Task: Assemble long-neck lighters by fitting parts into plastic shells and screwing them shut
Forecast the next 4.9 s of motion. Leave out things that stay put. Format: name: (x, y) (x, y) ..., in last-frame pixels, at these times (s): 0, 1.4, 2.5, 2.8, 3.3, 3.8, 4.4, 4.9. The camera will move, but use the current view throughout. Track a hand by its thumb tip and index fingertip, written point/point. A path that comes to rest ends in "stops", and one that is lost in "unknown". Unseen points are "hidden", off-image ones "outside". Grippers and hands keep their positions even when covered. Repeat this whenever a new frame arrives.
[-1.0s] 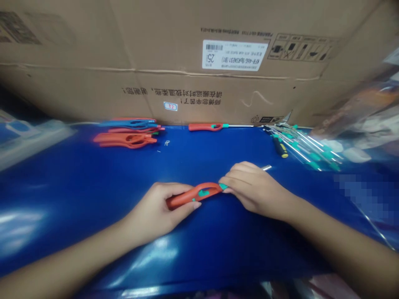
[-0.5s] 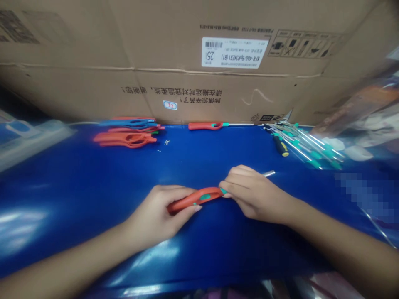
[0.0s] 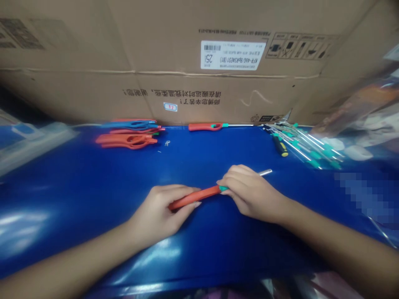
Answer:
orange long-neck lighter: (211, 192) (217, 180) (215, 183) (215, 185) (204, 189) (227, 191) stops
black and yellow screwdriver: (279, 145) (279, 145) (289, 136) (212, 158) (171, 155) (230, 150) (228, 163) (228, 165)
tiny silver screw: hidden hidden hidden hidden (150, 154) (192, 168) (192, 194) (192, 195)
left hand: (198, 203)/(205, 195) (193, 190)/(195, 180) (187, 193)/(193, 180) (190, 196)/(196, 183) (194, 202)/(197, 188) (200, 210)/(206, 191) (198, 197)/(198, 193) (197, 199)/(199, 197)
right hand: (224, 189)/(218, 189) (228, 180)/(232, 181) (283, 133)/(283, 134) (224, 159)/(217, 152) (184, 154)/(179, 149) (251, 129)/(240, 139) (243, 139)/(234, 151) (248, 136)/(237, 153)

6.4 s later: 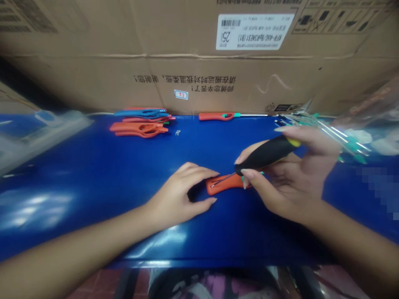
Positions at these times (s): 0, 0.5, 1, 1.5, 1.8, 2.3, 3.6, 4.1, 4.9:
orange long-neck lighter: (233, 181) (233, 182) (231, 184) (231, 183) (231, 184) (240, 181) (253, 182) stops
black and yellow screwdriver: (252, 162) (252, 165) (250, 167) (251, 165) (247, 165) (228, 154) (267, 160) (258, 150) (270, 156)
left hand: (215, 200)/(220, 177) (213, 196)/(222, 179) (214, 196)/(222, 180) (214, 197)/(224, 180) (215, 197)/(225, 180) (217, 195)/(224, 180) (237, 196)/(247, 182) stops
right hand: (243, 172)/(254, 152) (243, 177)/(247, 162) (240, 182)/(238, 168) (240, 181)/(269, 137) (241, 182)/(266, 138) (231, 166)/(216, 127) (257, 158)/(250, 139) (251, 152)/(246, 128) (262, 154)/(252, 140)

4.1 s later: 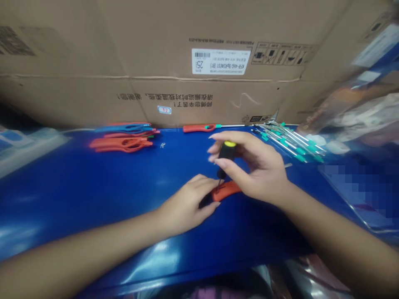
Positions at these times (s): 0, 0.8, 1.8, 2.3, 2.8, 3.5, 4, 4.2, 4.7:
orange long-neck lighter: (232, 188) (232, 189) (233, 188) (228, 191) (236, 186) (228, 191) (230, 188) (228, 191) (225, 193)
black and yellow screwdriver: (224, 162) (233, 167) (225, 171) (237, 173) (227, 167) (229, 178) (223, 173) (232, 173) (230, 175)
right hand: (220, 163)/(213, 145) (228, 164)/(218, 154) (235, 170)/(210, 158) (225, 178)/(215, 161) (232, 166)/(211, 155) (231, 182)/(211, 165) (229, 168)/(209, 161) (227, 170)/(213, 157) (216, 182)/(215, 171)

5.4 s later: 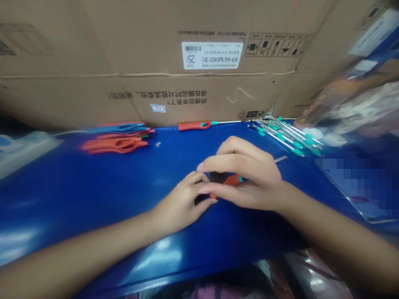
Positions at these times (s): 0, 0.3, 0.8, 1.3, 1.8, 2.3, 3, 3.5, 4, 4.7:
orange long-neck lighter: (232, 180) (229, 183) (226, 175) (220, 160) (203, 122) (205, 122) stops
black and yellow screwdriver: (217, 177) (223, 170) (276, 130) (275, 126) (267, 136) (269, 138) (269, 136) (270, 135) (277, 147) (277, 147)
orange shell half with slot: (115, 145) (115, 145) (115, 145) (115, 145) (115, 145) (115, 145) (115, 145) (115, 145) (105, 142) (94, 137)
orange shell half: (115, 148) (115, 148) (115, 148) (115, 148) (115, 148) (115, 148) (115, 148) (115, 148) (109, 145) (104, 142)
left hand: (216, 198)/(219, 192) (215, 198)/(220, 193) (199, 191)/(208, 181) (199, 162)/(204, 159) (190, 125)/(190, 121) (191, 125)/(192, 122) (196, 124)/(194, 118) (181, 137)/(181, 132) unknown
right hand: (205, 187)/(199, 171) (214, 178)/(200, 167) (261, 125)/(271, 118) (266, 127)/(267, 126) (260, 144)/(261, 137) (263, 146)/(265, 139) (263, 144)/(266, 137) (265, 138)/(267, 128) (234, 157)/(239, 160) (233, 158)/(240, 162)

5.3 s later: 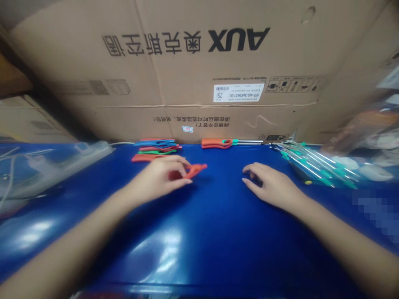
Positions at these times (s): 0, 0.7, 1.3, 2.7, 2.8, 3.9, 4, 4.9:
orange shell half with slot: (190, 170) (220, 191) (228, 210) (226, 199) (226, 200) (225, 196) (224, 196) (215, 195)
orange shell half: (190, 174) (220, 194) (222, 188) (212, 178) stops
metal lighter neck with wired igniter: hidden hidden hidden (301, 155) (301, 154) (290, 159) (290, 157) (239, 183)
left hand: (190, 181)/(185, 180) (211, 201)/(214, 183) (210, 196)/(213, 183) (210, 205)/(216, 196) (210, 204)/(216, 196) (209, 200)/(215, 193) (209, 200)/(215, 193) (207, 193)/(213, 184)
right hand: (245, 181)/(245, 176) (237, 199)/(242, 196) (243, 196)/(250, 204) (301, 165)/(302, 163) (300, 164)/(302, 162) (296, 167)/(292, 163) (294, 165)/(289, 161) (243, 187)/(242, 186)

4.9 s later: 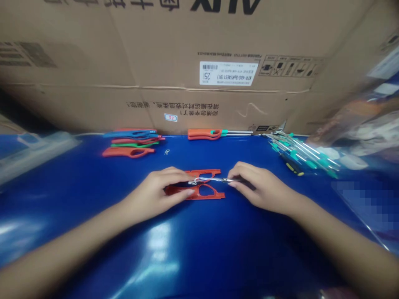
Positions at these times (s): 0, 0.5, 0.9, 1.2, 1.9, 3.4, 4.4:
metal lighter neck with wired igniter: (227, 179) (224, 193) (224, 194) (223, 197) (228, 197) (225, 195) (222, 197)
left hand: (192, 192)/(198, 182) (189, 189)/(195, 185) (191, 194)/(198, 190) stops
right hand: (231, 183)/(230, 182) (231, 193)/(227, 195) (232, 194)/(227, 196) (231, 198)/(227, 199) (227, 201)/(225, 196) (223, 203)/(220, 201) (219, 201)/(217, 201)

